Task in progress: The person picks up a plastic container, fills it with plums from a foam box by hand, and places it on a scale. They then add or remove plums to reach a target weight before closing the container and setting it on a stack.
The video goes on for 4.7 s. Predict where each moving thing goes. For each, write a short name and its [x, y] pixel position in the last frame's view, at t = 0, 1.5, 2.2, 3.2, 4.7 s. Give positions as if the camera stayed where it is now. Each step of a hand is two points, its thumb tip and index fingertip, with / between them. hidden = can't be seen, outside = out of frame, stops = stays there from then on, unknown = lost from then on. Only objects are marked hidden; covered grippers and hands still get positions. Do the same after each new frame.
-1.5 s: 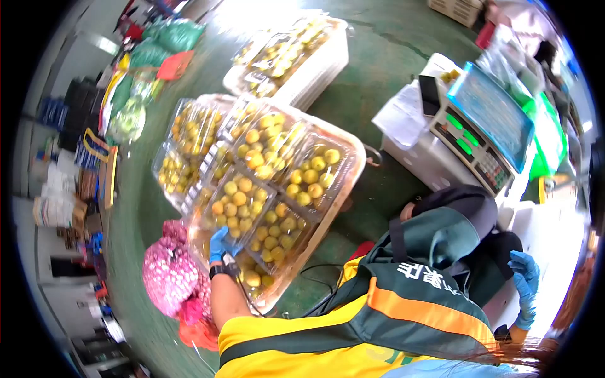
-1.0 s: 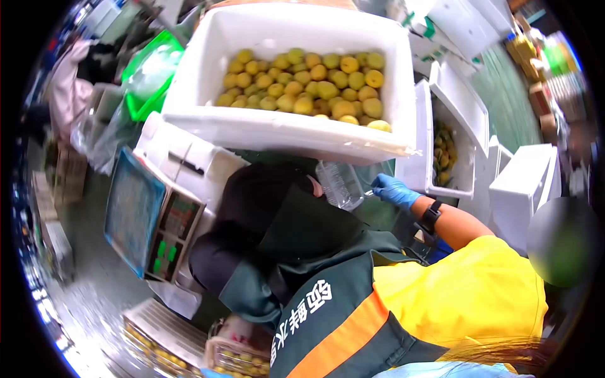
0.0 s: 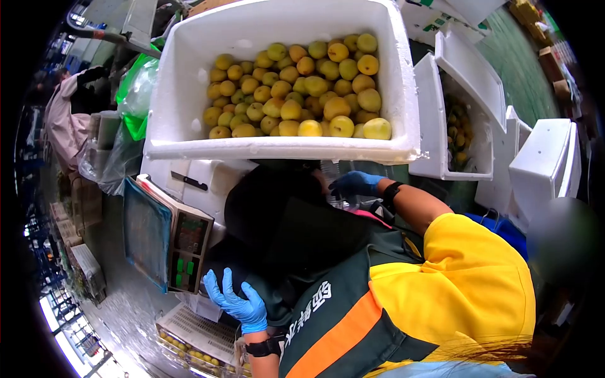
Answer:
clear plastic clamshell container: [344, 189] [411, 285] [415, 249] [178, 244] [195, 213]
clear plastic clamshell container: hidden [414, 200] [476, 111] [376, 185] [376, 185]
left hand: [241, 284]/[227, 269] [373, 265]/[403, 240] [384, 227]/[377, 220] [207, 296]/[164, 260] [193, 263]/[180, 232]
right hand: [337, 188]/[334, 192] [407, 232]/[398, 228] [535, 129]/[531, 125] [244, 46]/[214, 38] [241, 94]/[248, 75]

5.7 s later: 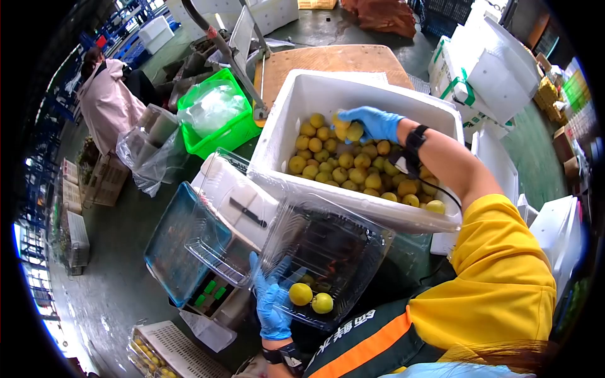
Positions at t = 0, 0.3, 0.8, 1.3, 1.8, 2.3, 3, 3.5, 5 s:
clear plastic clamshell container: [291, 248] [297, 257] [287, 252] [292, 247] [295, 243] [294, 250] [286, 252] [286, 252] [274, 256]
pair of yellow-green plums: [311, 299] [312, 299] [309, 296] [307, 295] [308, 296] [310, 297] [309, 298] [308, 298] [294, 307]
handful of three yellow plums: [347, 129] [348, 182] [312, 262] [303, 274] [303, 275] [305, 276] [305, 278] [305, 277] [282, 284]
handful of three yellow plums: hidden hidden hidden hidden [372, 166] [356, 200] [327, 248] [339, 246] [305, 276]
left hand: [275, 286]/[253, 253] [273, 283]/[256, 253] [268, 277]/[255, 252] [261, 272]/[257, 250] [261, 272]/[257, 251] [266, 274]/[261, 250] [267, 276]/[261, 254] [269, 275]/[261, 252] [261, 277]/[267, 254]
right hand: [341, 116]/[339, 124] [354, 137]/[332, 178] [323, 165]/[306, 158] [343, 184]/[334, 164] [362, 175]/[360, 165] [361, 143]/[330, 189] [322, 206]/[303, 238] [336, 203]/[310, 234] [454, 121]/[447, 99]

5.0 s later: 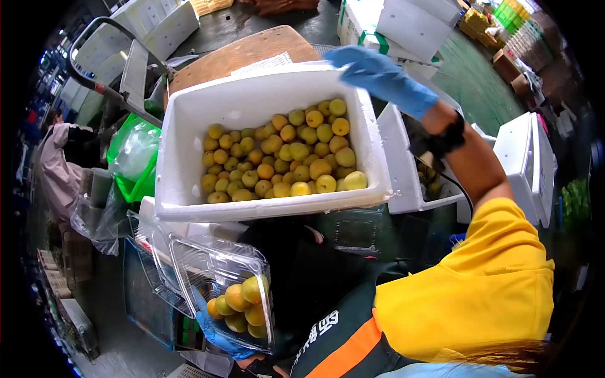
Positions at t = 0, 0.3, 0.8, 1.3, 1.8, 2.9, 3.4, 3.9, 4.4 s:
clear plastic clamshell container: [210, 283] [216, 280] [221, 275] [221, 281] [219, 277] [213, 288] [218, 288] [215, 291] [219, 286]
pair of yellow-green plums: [247, 326] [250, 317] [250, 316] [249, 316] [252, 314] [248, 318] [252, 315] stops
handful of three yellow plums: [227, 307] [235, 300] [237, 299] [236, 299] [237, 297] [235, 301] [238, 299] [236, 300] [240, 297]
handful of three yellow plums: [246, 293] [253, 278] [259, 277] [255, 275] [257, 273] [251, 281] [255, 278] hidden hidden
yellow plum: hidden hidden hidden hidden [257, 163] [190, 267] [214, 270] hidden hidden
greenish-yellow plum: hidden hidden hidden hidden hidden [220, 280] [216, 287] [213, 292] [219, 301]
yellow plum with red blemish: [255, 288] [264, 272] [269, 271] [264, 270] [265, 267] [260, 275] [264, 272] hidden hidden
left hand: [203, 308]/[205, 283] [194, 313]/[194, 287] [197, 312]/[195, 288] [195, 312]/[195, 288] [199, 312]/[198, 288] [201, 315]/[193, 291] [202, 311]/[198, 289] stops
right hand: [343, 79]/[326, 56] [284, 159]/[261, 145] [290, 159]/[273, 153] [297, 160]/[283, 157] [264, 165]/[241, 154] [179, 257]/[187, 259] [225, 265]/[204, 276] [227, 308]/[200, 285] [229, 326]/[204, 301]

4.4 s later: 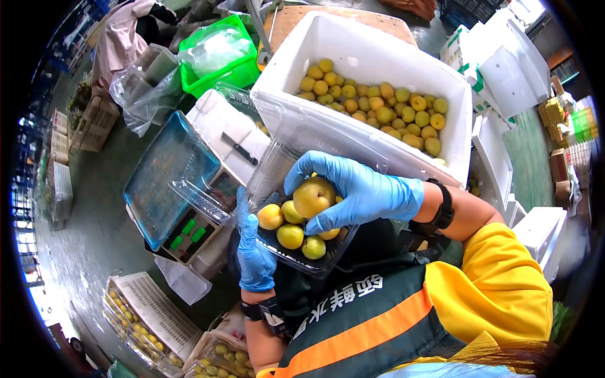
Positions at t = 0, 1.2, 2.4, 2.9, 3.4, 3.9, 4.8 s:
clear plastic clamshell container: [279, 197] [280, 193] [287, 197] [290, 188] [285, 188] [284, 186] [287, 183]
yellow plum: hidden [311, 169] [309, 176] [296, 178] [299, 180] [304, 178] [312, 179]
greenish-yellow plum: [314, 198] [319, 198] [412, 151] [507, 198] [498, 181] hidden hidden
right hand: [309, 232]/[289, 192] [326, 209]/[294, 191] [398, 181]/[377, 156] [512, 190]/[508, 182] [501, 173]/[500, 165] [396, 104]/[376, 86] [406, 76]/[366, 92]

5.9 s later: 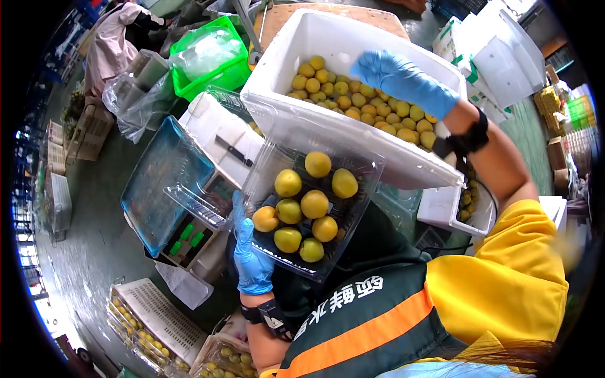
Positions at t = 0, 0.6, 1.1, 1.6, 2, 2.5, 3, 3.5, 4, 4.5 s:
yellow plum: [288, 182] [276, 188] stops
pair of yellow plums: [331, 174] [315, 180] stops
pair of yellow plums: hidden hidden [408, 95] [352, 149] [325, 167] stops
pair of yellow plums: hidden hidden hidden hidden hidden [397, 133] [410, 124] [344, 179] [335, 176] [335, 176]
right hand: [358, 89]/[349, 76] [400, 146]/[384, 128] [411, 78]/[396, 90] [357, 141]/[332, 122] [393, 138]/[377, 124] [402, 148]/[384, 136] [426, 130]/[384, 87] [345, 175]/[321, 146] [409, 106]/[402, 98] [400, 104]/[397, 87]

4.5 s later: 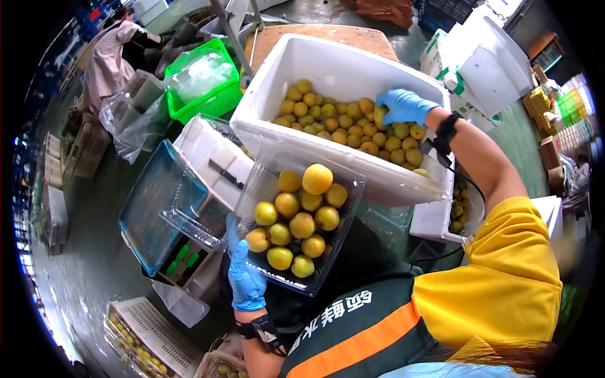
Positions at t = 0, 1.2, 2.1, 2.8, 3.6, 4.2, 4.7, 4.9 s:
yellow-green plum: [381, 116] [272, 189] [269, 190] [266, 191] [270, 189] [262, 212] [267, 197] [268, 191]
golden yellow plum: hidden [311, 217] [307, 250] [315, 255] [322, 236] stops
right hand: [384, 123]/[381, 107] [317, 233]/[290, 206] [315, 267]/[296, 235] [325, 273]/[299, 242] [281, 205]/[271, 175] [323, 123]/[303, 85] [394, 158]/[393, 139] [391, 154]/[385, 136]

